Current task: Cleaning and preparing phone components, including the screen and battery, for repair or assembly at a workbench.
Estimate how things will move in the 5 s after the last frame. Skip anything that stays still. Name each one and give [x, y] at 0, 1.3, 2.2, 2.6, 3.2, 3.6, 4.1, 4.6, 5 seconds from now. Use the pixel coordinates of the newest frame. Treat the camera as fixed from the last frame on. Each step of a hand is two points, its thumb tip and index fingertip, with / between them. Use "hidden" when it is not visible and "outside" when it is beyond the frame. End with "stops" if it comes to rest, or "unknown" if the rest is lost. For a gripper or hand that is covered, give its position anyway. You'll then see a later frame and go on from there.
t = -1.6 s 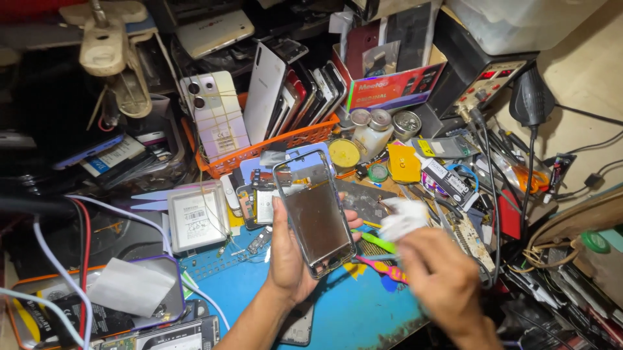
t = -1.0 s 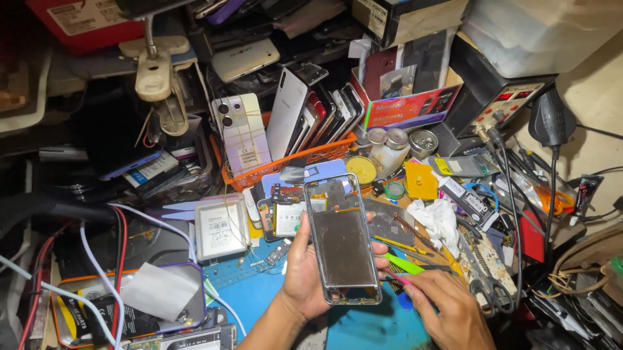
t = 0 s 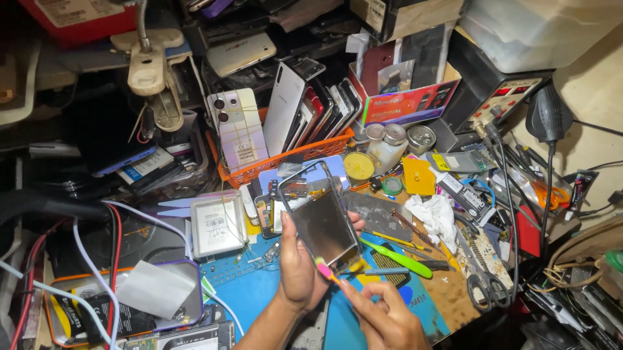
phone frame with metal plate: [320, 220] [326, 229] [334, 233] [335, 241] [322, 231] [320, 233] [358, 241] [376, 231] [365, 219]
crumpled white tissue: [432, 218] [432, 218] [339, 268] [352, 251] [364, 274] [399, 253] [419, 225] stops
pink and orange toothbrush: [349, 290] [401, 281] [401, 281] [401, 281] [401, 281] [401, 281] hidden hidden hidden
left hand: [285, 214]/[347, 209] [287, 215]/[347, 207] [303, 218]/[339, 195] [298, 219]/[341, 203] [289, 218]/[347, 207] [296, 234]/[339, 206] [332, 226]/[360, 218] [369, 245]/[367, 258] [369, 244]/[364, 257]
right hand: [359, 305]/[343, 282] [417, 247]/[418, 225] [342, 292]/[327, 274] [367, 271]/[354, 256] [379, 284]/[364, 269] [403, 264]/[396, 248] [414, 263]/[408, 249] [438, 258]/[427, 229] [390, 285]/[379, 264]

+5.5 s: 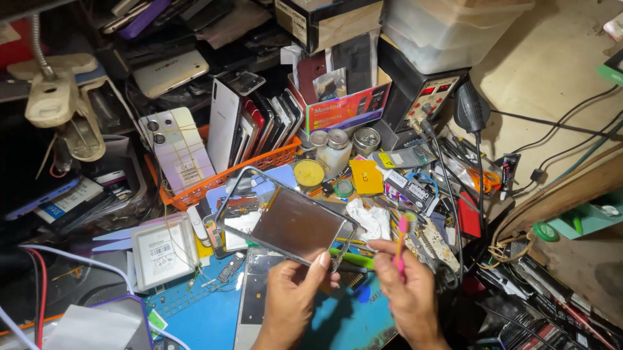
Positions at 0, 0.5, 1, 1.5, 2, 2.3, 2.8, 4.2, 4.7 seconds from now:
phone frame with metal plate: [288, 222] [316, 311] [308, 309] [309, 308] [334, 283] [344, 290] stops
pink and orange toothbrush: [400, 253] [377, 255] [360, 263] [344, 270] [421, 259] [385, 287] [395, 269] [384, 274] [382, 287]
left hand: [327, 258]/[333, 257] [318, 250]/[348, 244] [311, 246]/[330, 254] [309, 245]/[324, 254] [355, 312]/[339, 228] [359, 325]/[361, 239] [364, 327]/[364, 243] stops
right hand: [375, 260]/[366, 248] [355, 266]/[350, 265] [374, 272]/[360, 254] [364, 281]/[343, 258] [433, 273]/[417, 252] [412, 297]/[388, 275] [415, 284]/[394, 263] [417, 290]/[392, 267] [413, 296]/[388, 272]

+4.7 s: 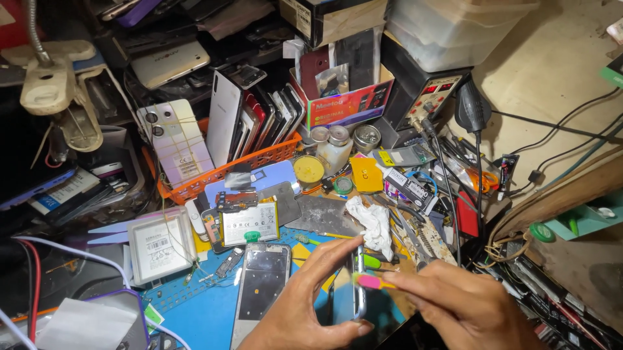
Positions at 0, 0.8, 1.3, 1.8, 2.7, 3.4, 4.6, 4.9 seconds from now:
phone frame with metal plate: [349, 287] [314, 297] [322, 316] [313, 317] [307, 307] stops
crumpled white tissue: [372, 224] [371, 222] [329, 242] [348, 249] [345, 237] stops
pink and orange toothbrush: [384, 284] [370, 265] stops
metal tweezers: hidden hidden hidden hidden [380, 231] [406, 210] [404, 244] [407, 242]
yellow square packet: [366, 174] [366, 174] [366, 174] [366, 174] [366, 174] [397, 169] [405, 194] [405, 194]
left hand: [367, 325]/[364, 241] [296, 239]/[336, 243] [325, 257]/[345, 273] [325, 260]/[343, 269] [309, 250]/[331, 261] [315, 250]/[337, 265] stops
right hand: [414, 293]/[390, 269] [381, 240]/[378, 230] [349, 272]/[346, 264] [357, 264]/[357, 261] [388, 235]/[384, 227] [403, 228]/[404, 216] [375, 256]/[382, 243] [376, 251]/[385, 240]

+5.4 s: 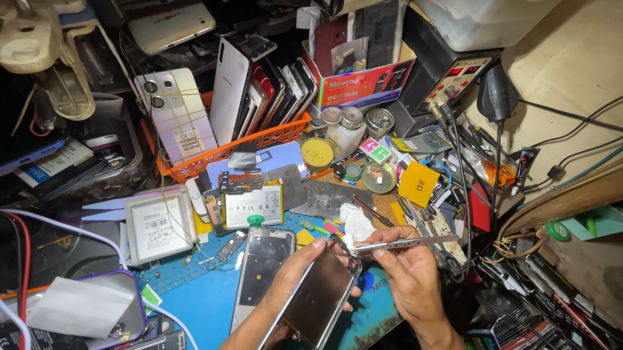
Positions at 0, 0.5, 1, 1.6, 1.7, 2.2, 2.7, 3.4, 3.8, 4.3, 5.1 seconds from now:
phone frame with metal plate: [315, 298] [315, 299] [315, 297] [315, 298] [316, 298] [315, 297] [317, 302] [327, 280] [333, 271] [344, 256] [319, 298]
metal tweezers: [406, 243] [395, 235] [398, 235] [398, 240] [399, 240] [400, 240] [396, 240] [397, 233] [403, 224] [401, 225] [397, 228]
left hand: [323, 237]/[347, 253] [326, 240]/[342, 242] [326, 235]/[353, 250] [328, 239]/[351, 238] [327, 239]/[341, 242] [328, 237]/[350, 246] [331, 241]/[342, 251] [334, 248]/[345, 252] [331, 286]/[342, 252] [335, 275]/[346, 246] [338, 251]/[350, 257]
right hand: [378, 251]/[385, 241] [369, 252]/[372, 241] [378, 246]/[386, 233] [375, 250]/[381, 237] [376, 250]/[382, 237] [378, 251]/[386, 238] [377, 252]/[383, 238] [377, 249]/[379, 237] [398, 219]/[393, 216] [404, 203]/[399, 200] [377, 252]/[376, 239]

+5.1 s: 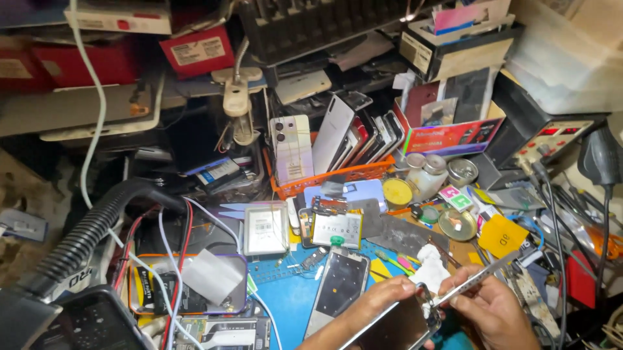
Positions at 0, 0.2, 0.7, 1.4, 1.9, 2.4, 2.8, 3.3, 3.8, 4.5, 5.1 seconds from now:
phone frame with metal plate: [389, 329] [380, 331] [379, 321] [380, 323] [379, 315] [384, 314] [388, 319] [420, 315] [403, 315] [386, 324] [397, 316]
crumpled white tissue: [430, 269] [430, 269] [430, 269] [443, 274] [479, 257] [539, 230] stops
pink and orange toothbrush: hidden [460, 304] [460, 304] [460, 304] [460, 304] [440, 290] [455, 276] [476, 292] [468, 279] [466, 289] [462, 279]
metal tweezers: [477, 278] [499, 267] [451, 244] [446, 250] stops
left hand: [413, 286]/[424, 296] [402, 281]/[428, 287] [396, 270]/[428, 278] [391, 271]/[421, 276] [382, 259]/[409, 263] [381, 261]/[420, 264] [395, 274]/[427, 273] [424, 322]/[438, 282] [412, 299]/[432, 277] [384, 265]/[417, 274] [399, 277]/[417, 266]
right hand: [453, 300]/[452, 286] [467, 280]/[475, 269] [465, 271]/[463, 259] [459, 282]/[456, 274] [485, 267]/[481, 259] [434, 282]/[429, 275] [462, 284]/[446, 261] [479, 311]/[466, 288] [475, 297]/[461, 274] [473, 304]/[457, 289] [470, 295]/[452, 275]

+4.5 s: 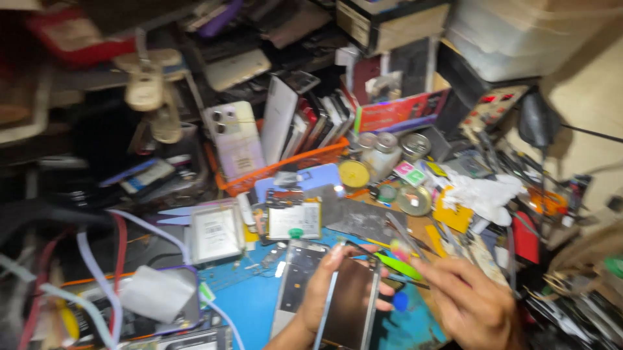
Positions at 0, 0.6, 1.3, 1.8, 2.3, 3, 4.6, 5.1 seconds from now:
phone frame with metal plate: [349, 306] [358, 298] [342, 269] [312, 248] [306, 260] [300, 255] [327, 244] [315, 246]
crumpled white tissue: [484, 197] [484, 197] [484, 197] [475, 188] [379, 309] [391, 288] [391, 273] [392, 304]
left hand: [343, 248]/[376, 252] [357, 259]/[375, 244] [349, 265]/[370, 260] [347, 249]/[364, 237] [354, 258]/[367, 241] [349, 261]/[356, 250] [361, 254]/[376, 240] [361, 263]/[373, 251]
right hand: [427, 276]/[411, 264] [427, 265]/[408, 249] [394, 254]/[389, 243] [459, 208]/[455, 193] [376, 276]/[376, 266] [387, 270]/[389, 246] [393, 274]/[391, 264] [391, 279]/[387, 268]

